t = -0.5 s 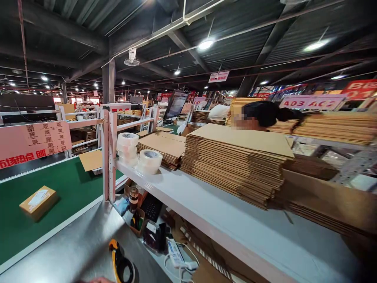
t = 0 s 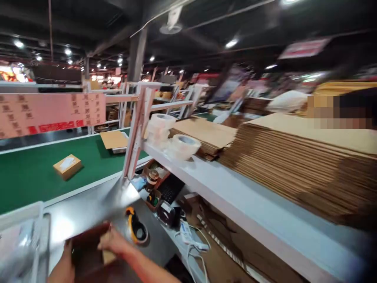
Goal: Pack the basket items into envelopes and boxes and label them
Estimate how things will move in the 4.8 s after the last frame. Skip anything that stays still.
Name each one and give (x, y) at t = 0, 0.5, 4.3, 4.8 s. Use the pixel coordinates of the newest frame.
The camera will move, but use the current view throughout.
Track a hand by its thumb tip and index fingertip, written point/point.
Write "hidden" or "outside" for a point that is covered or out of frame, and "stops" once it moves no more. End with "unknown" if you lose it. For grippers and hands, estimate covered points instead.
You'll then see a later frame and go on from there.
brown folding cardboard box: hidden (91, 251) hidden (95, 234)
yellow and black tape dispenser: (137, 226) (137, 226) hidden (102, 244)

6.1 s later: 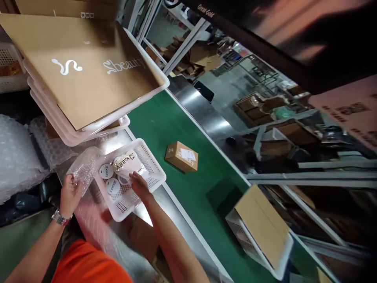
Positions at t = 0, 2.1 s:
Sbeauty plastic pouch: (128, 166) outside
clear bubble wrap bag: (84, 169) (123, 250)
left hand: (83, 178)/(79, 176) (115, 265)/(121, 261)
right hand: (134, 182)/(129, 173) (132, 244)/(128, 242)

